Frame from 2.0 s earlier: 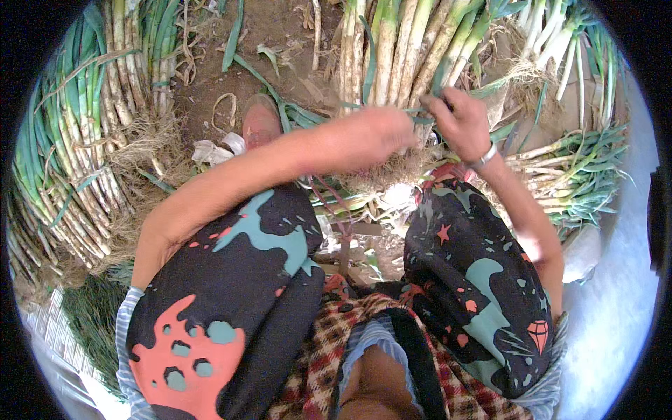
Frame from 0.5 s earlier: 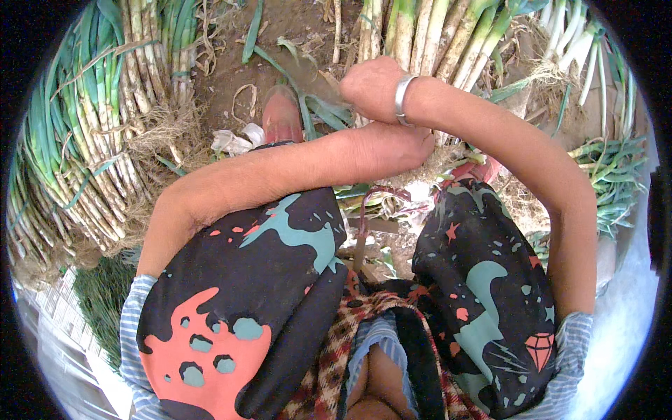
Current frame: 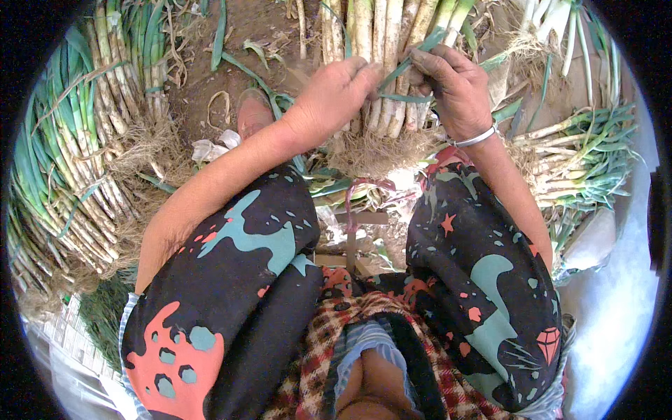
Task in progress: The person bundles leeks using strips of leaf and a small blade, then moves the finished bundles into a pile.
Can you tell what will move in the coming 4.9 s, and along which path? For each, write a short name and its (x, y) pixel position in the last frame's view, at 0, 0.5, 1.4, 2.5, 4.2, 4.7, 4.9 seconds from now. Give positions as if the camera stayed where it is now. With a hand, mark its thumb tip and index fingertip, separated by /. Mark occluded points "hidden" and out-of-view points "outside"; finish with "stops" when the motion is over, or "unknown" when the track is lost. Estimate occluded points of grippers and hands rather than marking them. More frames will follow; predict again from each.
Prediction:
green leaf tie strip: (401, 76) (393, 98) (391, 101) (373, 92) (353, 68) (369, 81) (371, 76)
left hand: (375, 77)/(362, 88) (378, 95)/(354, 90) (378, 97)/(356, 92) (374, 100)/(355, 92) (376, 97)/(375, 80) (380, 102)/(379, 93) (380, 97)/(376, 91)
right hand: (421, 59)/(413, 61) (420, 104)/(413, 106) (416, 109)/(412, 102) (388, 105)/(394, 98) (372, 55)/(372, 57) (387, 81)/(373, 61) (396, 68)/(388, 59)

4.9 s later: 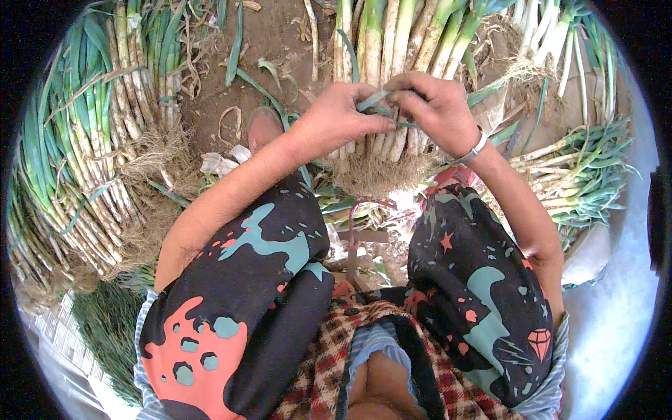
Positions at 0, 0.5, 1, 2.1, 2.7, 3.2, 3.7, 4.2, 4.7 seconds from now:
large bundle of leeks: (397, 40) (397, 40) (397, 40) (397, 40) outside (392, 33) (376, 23) (357, 26) (344, 9)
green leaf tie strip: (378, 103) (375, 111) (386, 119) (386, 121) (380, 124) (355, 217) (353, 217) (356, 231) hidden
left hand: (386, 124)/(382, 117) (377, 114)/(373, 107) (378, 103)/(382, 89) (352, 110)/(344, 97) (361, 27)/(362, 34) (326, 140)/(322, 113) (304, 16)/(330, 30) (290, 43)/(299, 37) (399, 142)/(420, 75)
right hand: (401, 97)/(394, 88) (394, 140)/(389, 133) (401, 104)/(391, 91) (418, 121)/(422, 115) (448, 31)/(443, 30) (422, 124)/(427, 106) (476, 46)/(456, 47) (468, 36)/(437, 28) (482, 47)/(467, 41)

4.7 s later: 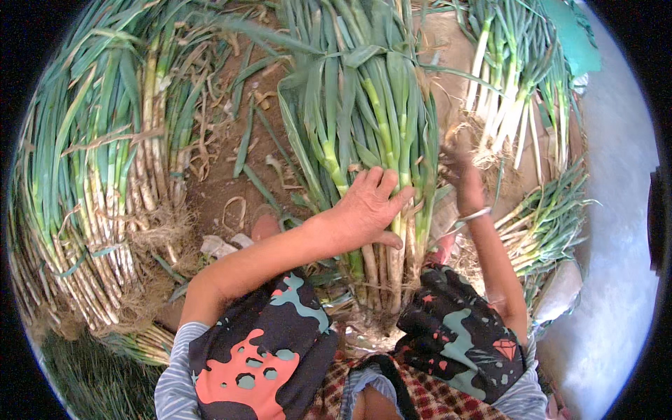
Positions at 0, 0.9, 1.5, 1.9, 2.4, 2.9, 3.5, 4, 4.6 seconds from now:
large bundle of leeks: (373, 147) (373, 149) (376, 170) (379, 168) (379, 165) (374, 169) (379, 167) (375, 169) (382, 163)
green leaf tie strip: (362, 52) (351, 56) (378, 71) (378, 77) stops
left hand: (391, 242)/(411, 192) (320, 148)/(332, 141) (384, 140)/(360, 79) (384, 141)/(377, 87) (385, 147)/(372, 86) (375, 145)/(368, 92) (380, 140)/(390, 91) (378, 141)/(395, 97) (394, 131)/(402, 90)
right hand: (455, 156)/(443, 148) (440, 179)/(413, 172) (459, 140)/(463, 128) (419, 75)/(420, 73) (359, 65)/(377, 59) (385, 18)/(395, 35) (429, 83)/(434, 89) (425, 35)/(433, 42) (388, 8)/(396, 17)

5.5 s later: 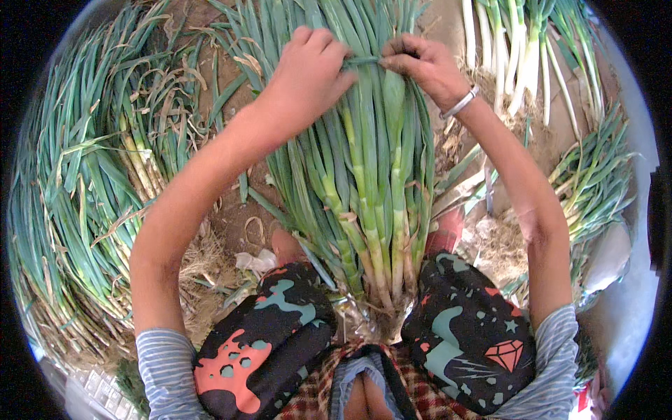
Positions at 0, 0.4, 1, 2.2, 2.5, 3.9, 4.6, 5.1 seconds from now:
green leaf tie strip: (364, 61) (374, 61) (362, 46) (372, 59) (378, 59) (374, 65) (368, 73) (343, 82)
small metal blade: (489, 189) (489, 189) (483, 198) (449, 155) (471, 143) (402, 125) (402, 136) (390, 151)
left hand: (346, 73)/(349, 50) (356, 67)/(343, 60) (343, 55)/(339, 44) (366, 77)/(344, 48) (374, 53)/(346, 48) (370, 54)/(344, 50) (368, 60)/(352, 87) (331, 79)/(322, 111)
right hand: (388, 63)/(383, 57) (426, 74)/(424, 68) (480, 168)/(480, 169) (445, 131)/(428, 148) (463, 118)/(442, 136) (385, 85)/(384, 96) (381, 87)/(384, 104) (364, 99)/(367, 117)

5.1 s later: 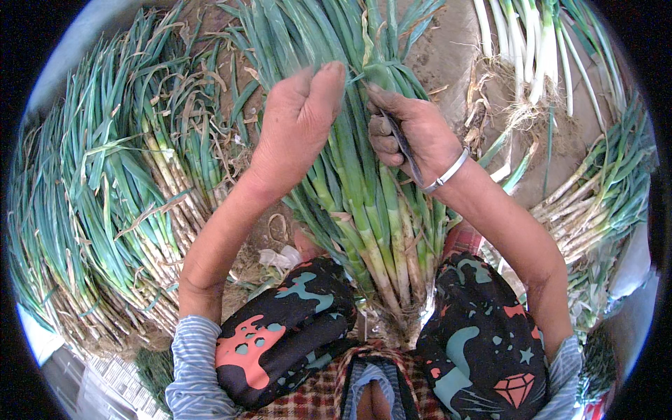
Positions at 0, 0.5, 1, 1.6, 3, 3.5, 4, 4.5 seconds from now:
large bundle of leeks: (362, 173) (362, 173) (362, 173) (362, 173) (362, 173) (362, 173) (362, 173) (355, 146)
green leaf tie strip: (357, 76) (352, 98) (356, 100) (346, 57) (385, 68) (437, 80) (524, 140) (403, 62)
small metal blade: (401, 141) (406, 148) (409, 146) (473, 182) hidden hidden hidden hidden
left hand: (336, 69)/(330, 102) (369, 138)/(356, 135) (379, 145)/(369, 142) (318, 14)/(332, 41) (378, 81)/(367, 75) (285, 104)/(275, 106) (247, 117)/(251, 121) (265, 139)/(278, 118)
right hand: (374, 89)/(378, 107) (378, 94)/(387, 122) (384, 91)/(390, 121) (472, 113)/(472, 102) (394, 70)/(386, 72) (468, 81)/(465, 78) (520, 119)/(518, 119) (364, 67)/(373, 68)

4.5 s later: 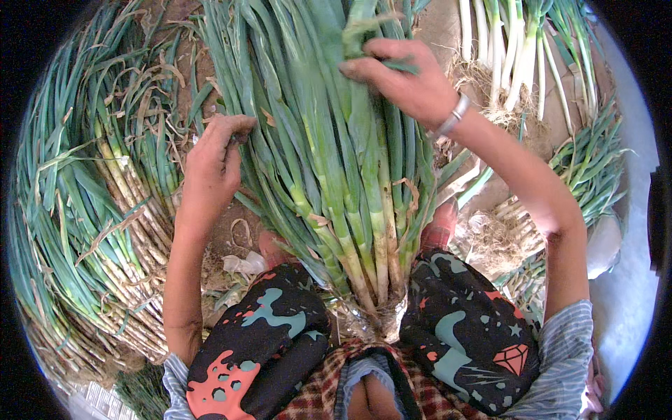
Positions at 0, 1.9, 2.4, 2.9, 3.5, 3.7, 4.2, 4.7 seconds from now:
large bundle of leeks: (338, 157) (349, 243) (361, 292) (365, 305) (355, 225) (354, 217) (339, 206) (343, 210)
green leaf tie strip: hidden hidden hidden (376, 338) (375, 306) (374, 299) (376, 308) (370, 307)
single leek with roots: hidden hidden hidden hidden (378, 216) (380, 208) (368, 203) (375, 215)
left hand: (231, 145)/(247, 121) (294, 112)/(304, 138) unknown

